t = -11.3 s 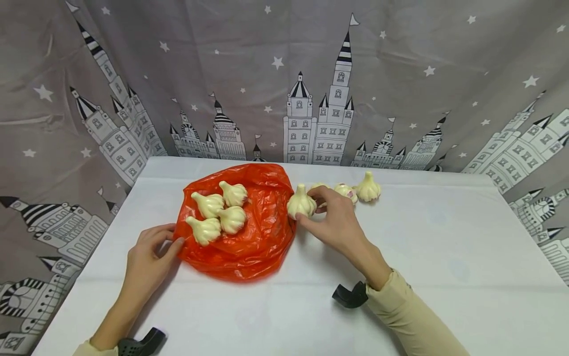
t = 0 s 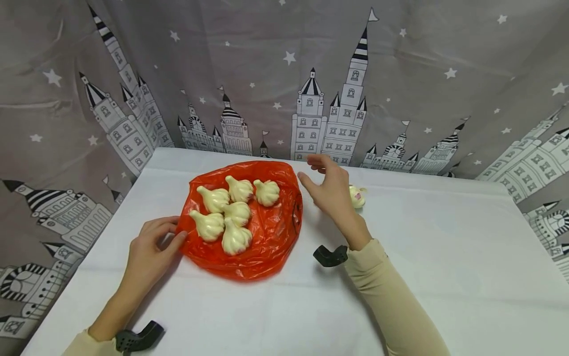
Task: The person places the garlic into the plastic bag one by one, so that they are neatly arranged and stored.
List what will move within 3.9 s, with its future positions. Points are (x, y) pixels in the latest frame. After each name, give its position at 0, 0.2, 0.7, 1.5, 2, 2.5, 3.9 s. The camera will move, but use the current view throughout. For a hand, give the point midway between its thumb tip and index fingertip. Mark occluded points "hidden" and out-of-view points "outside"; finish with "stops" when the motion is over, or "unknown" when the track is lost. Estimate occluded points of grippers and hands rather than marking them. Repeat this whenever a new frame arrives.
garlic bulb with pink marks: (356, 197) (356, 197) (356, 197) (352, 201) (359, 185) (359, 179) (322, 179)
right hand: (293, 166) (311, 165) (354, 173) (341, 198) (348, 184) (348, 178) (310, 179)

